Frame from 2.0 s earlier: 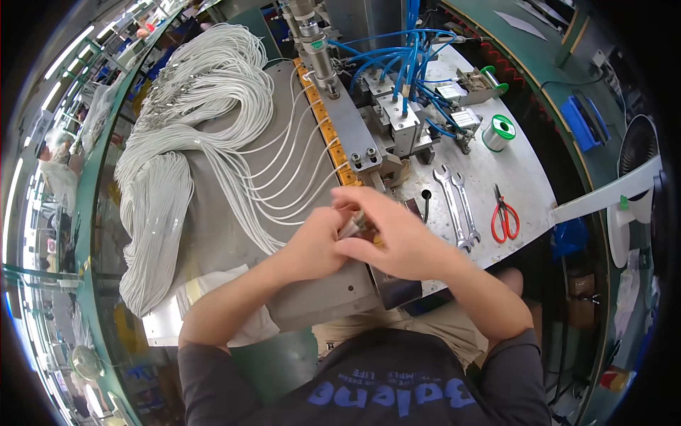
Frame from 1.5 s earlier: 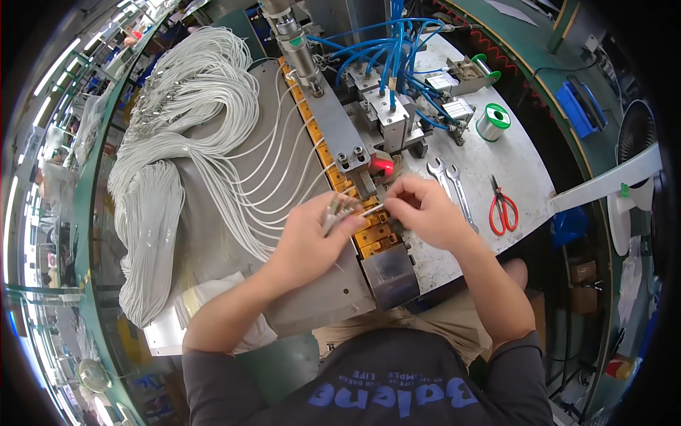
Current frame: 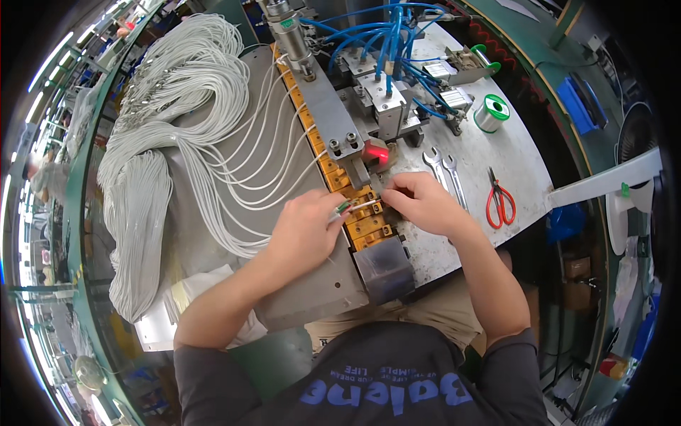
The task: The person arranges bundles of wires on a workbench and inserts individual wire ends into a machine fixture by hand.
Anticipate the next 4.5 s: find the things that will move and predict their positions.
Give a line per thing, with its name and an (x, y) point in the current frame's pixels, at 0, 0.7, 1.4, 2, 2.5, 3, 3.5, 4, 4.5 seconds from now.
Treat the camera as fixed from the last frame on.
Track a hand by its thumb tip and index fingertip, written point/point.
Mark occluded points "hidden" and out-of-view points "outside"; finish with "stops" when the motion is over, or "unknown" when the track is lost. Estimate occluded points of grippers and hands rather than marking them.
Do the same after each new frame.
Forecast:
bundle of white wires: (216, 218) (221, 212) (226, 215) (228, 218) (230, 215) (217, 215) (214, 213) (219, 213) (226, 213)
left hand: (343, 216)/(340, 208) (351, 221)/(351, 217) (363, 232)/(359, 237) (365, 235)/(367, 228) (365, 239)/(366, 239) (352, 220)/(351, 214) (350, 212)/(356, 200) (359, 204)/(358, 194) (366, 231)/(365, 228)
right hand: (387, 196)/(394, 207) (371, 210)/(370, 210) (379, 223)/(377, 221) (379, 228)/(381, 223) (378, 224)/(382, 233) (390, 202)/(394, 212) (399, 181)/(400, 190) (380, 207)/(380, 208) (381, 225)/(379, 223)

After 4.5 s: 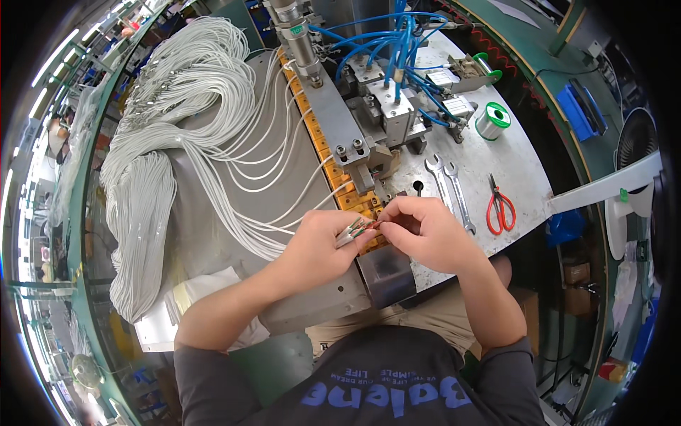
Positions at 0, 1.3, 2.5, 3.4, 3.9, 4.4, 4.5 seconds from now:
left hand: (369, 236)/(367, 233) (361, 235)/(358, 233) (360, 218)/(358, 215) (368, 235)/(367, 234) (364, 235)/(362, 241) (366, 240)/(360, 235) (363, 233)/(357, 227)
right hand: (383, 230)/(381, 228) (397, 215)/(402, 225) (381, 219)/(380, 219) (379, 227)/(379, 228) (377, 230)/(382, 233) (391, 233)/(395, 232) (397, 214)/(398, 223)

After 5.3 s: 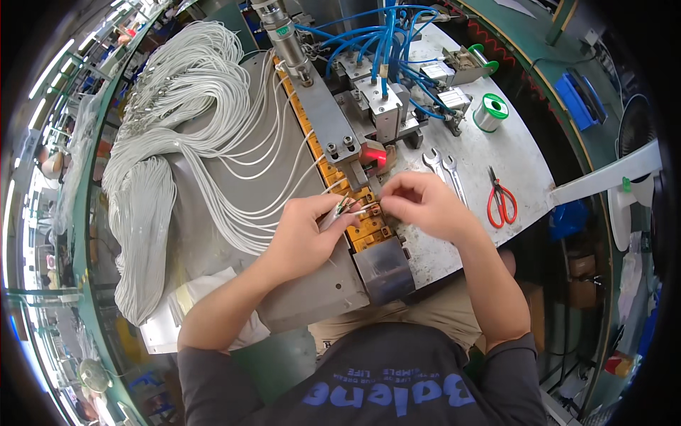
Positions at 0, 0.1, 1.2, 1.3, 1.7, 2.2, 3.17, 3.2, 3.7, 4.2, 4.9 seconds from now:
left hand: (347, 221)/(352, 211) (350, 223)/(354, 216) (364, 237)/(362, 232) (365, 244)/(364, 241) (352, 223)/(348, 216) (343, 212)/(353, 197) (364, 230)/(362, 231) (364, 231)/(362, 231) (354, 242)/(354, 242) (347, 218)/(346, 210) (351, 222)/(357, 214)
right hand: (386, 201)/(386, 205) (372, 214)/(372, 214) (377, 225)/(376, 228) (376, 225)/(378, 228) (386, 203)/(392, 211) (387, 188)/(389, 196) (382, 218)/(381, 218) (384, 220)/(383, 219) (368, 229)/(369, 230) (385, 202)/(389, 209) (362, 210)/(364, 214)

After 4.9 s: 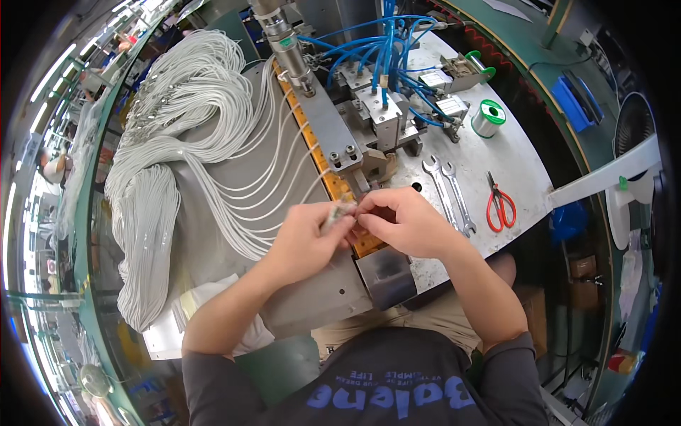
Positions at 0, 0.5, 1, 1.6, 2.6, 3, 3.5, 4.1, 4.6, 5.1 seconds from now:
bundle of white wires: (226, 220) (233, 218) (234, 218) (227, 224) (230, 230) (237, 204) (246, 222) (237, 223) (230, 231) (236, 224)
left hand: (355, 227)/(361, 220) (365, 234)/(362, 236) (368, 235)/(365, 233) (354, 229)/(356, 223) (341, 332)/(343, 322) (363, 295)/(379, 270) (357, 264)/(360, 257) (375, 235)/(372, 237) (371, 229)/(364, 220) (371, 235)/(360, 248)
right hand: (366, 216)/(368, 220) (382, 227)/(382, 228) (376, 226)/(375, 225) (390, 210)/(395, 219) (285, 272)/(285, 279) (368, 267)/(358, 279) (394, 237)/(383, 217) (393, 223)/(393, 220) (379, 222)/(380, 222) (385, 228)/(384, 231)

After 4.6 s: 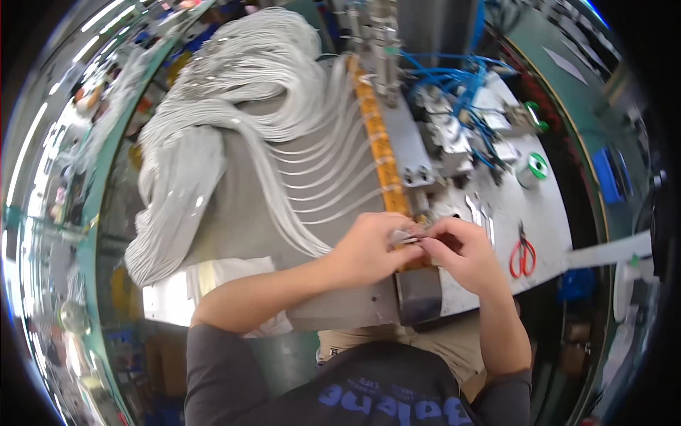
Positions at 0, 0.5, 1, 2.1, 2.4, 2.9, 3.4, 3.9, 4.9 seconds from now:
bundle of white wires: (282, 213) (293, 208) (297, 211) (280, 205) (290, 200) (288, 209) (293, 210) (271, 203) (288, 205)
left hand: (420, 248)/(414, 238) (418, 253)/(404, 263) (415, 261)/(411, 266) (402, 242)/(406, 237) (406, 218)/(406, 212) (412, 255)/(408, 261) (416, 266)/(413, 267) (398, 240)/(398, 234) (417, 244)/(414, 244)
right hand: (427, 243)/(428, 244) (432, 250)/(429, 253) (431, 256)/(429, 259) (439, 232)/(439, 237) (432, 237)/(431, 233) (431, 253)/(429, 252) (428, 257)/(429, 259) (437, 229)/(437, 240) (433, 242)/(431, 242)

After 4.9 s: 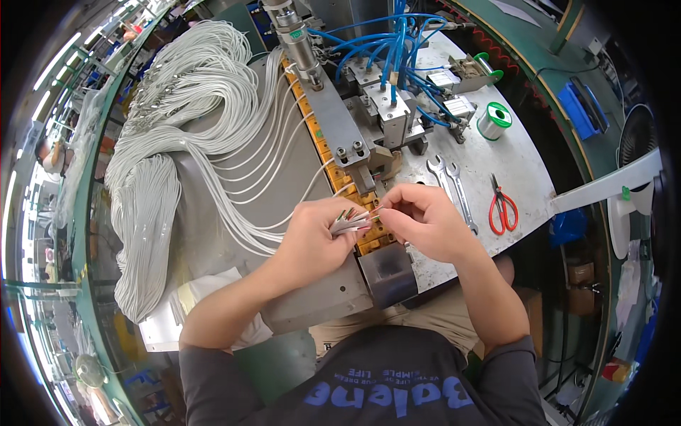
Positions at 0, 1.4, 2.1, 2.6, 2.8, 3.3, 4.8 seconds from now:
left hand: (367, 224)/(365, 224) (347, 226)/(351, 217) (354, 208)/(356, 204) (370, 231)/(368, 235) (374, 233)/(374, 236) (377, 247)/(372, 246) (365, 225)/(366, 226)
right hand: (385, 218)/(384, 217) (391, 200)/(396, 209) (381, 216)/(378, 212) (388, 230)/(383, 231) (387, 228)/(386, 228) (388, 236)/(389, 239) (388, 219)/(386, 218)

